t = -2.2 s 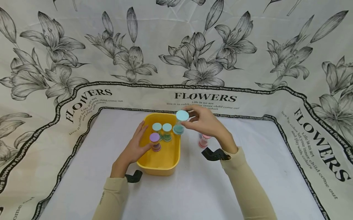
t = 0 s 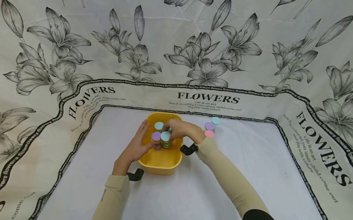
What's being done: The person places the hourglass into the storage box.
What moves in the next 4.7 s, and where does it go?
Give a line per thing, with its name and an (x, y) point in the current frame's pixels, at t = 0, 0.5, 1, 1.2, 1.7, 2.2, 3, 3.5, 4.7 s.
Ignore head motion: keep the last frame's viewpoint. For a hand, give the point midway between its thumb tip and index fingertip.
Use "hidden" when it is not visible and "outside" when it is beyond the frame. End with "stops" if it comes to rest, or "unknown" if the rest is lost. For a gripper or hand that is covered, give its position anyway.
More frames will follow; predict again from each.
right hand: (171, 138) (172, 139) (172, 139) (173, 138) (171, 135) (170, 132) (195, 117) (213, 117) (219, 122)

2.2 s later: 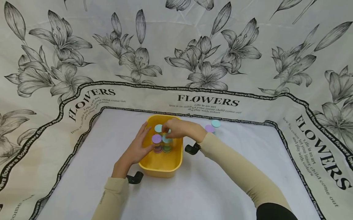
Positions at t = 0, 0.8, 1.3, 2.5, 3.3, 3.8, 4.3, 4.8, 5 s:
teal hourglass: (215, 125) (215, 125) (215, 125) (214, 127) (216, 125) (219, 115) (202, 112) (180, 121) (172, 128)
right hand: (170, 134) (195, 119) (214, 119) (219, 124) (222, 121) (224, 111) (209, 108) (184, 118) (176, 125)

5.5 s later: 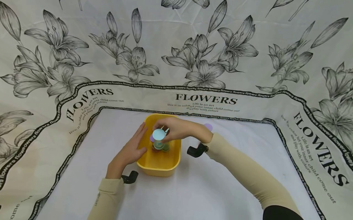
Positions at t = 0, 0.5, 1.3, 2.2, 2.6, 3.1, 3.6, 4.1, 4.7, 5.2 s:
teal hourglass: (159, 139) (155, 147) (154, 156) stops
right hand: (163, 137) (159, 144) (158, 154) (158, 152) (158, 152) (165, 142) (186, 131) (205, 127) (215, 131) (213, 137)

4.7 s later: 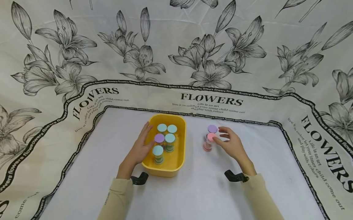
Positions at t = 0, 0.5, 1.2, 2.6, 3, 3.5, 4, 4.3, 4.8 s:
pink hourglass: (210, 142) (210, 142) (205, 142) (181, 131) (173, 140) (168, 149) (168, 154) stops
right hand: (221, 132) (218, 138) (211, 137) (186, 127) (178, 137) (173, 147) (174, 151) stops

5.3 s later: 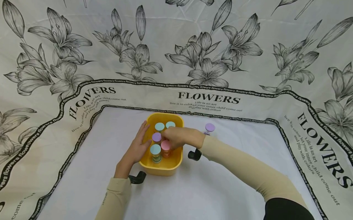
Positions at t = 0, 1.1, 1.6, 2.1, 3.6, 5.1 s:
purple hourglass: (208, 130) (208, 130) (208, 130) (208, 130) (211, 133) (176, 129)
right hand: (171, 146) (174, 139) (187, 120) (216, 114) (214, 129) (176, 124)

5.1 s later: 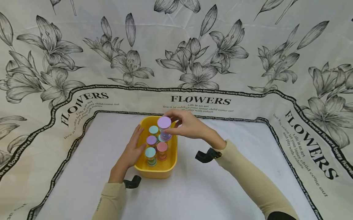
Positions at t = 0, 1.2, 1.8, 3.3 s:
purple hourglass: (165, 129) (159, 155) (159, 161) (162, 162)
right hand: (169, 126) (163, 155) (164, 161) (166, 159)

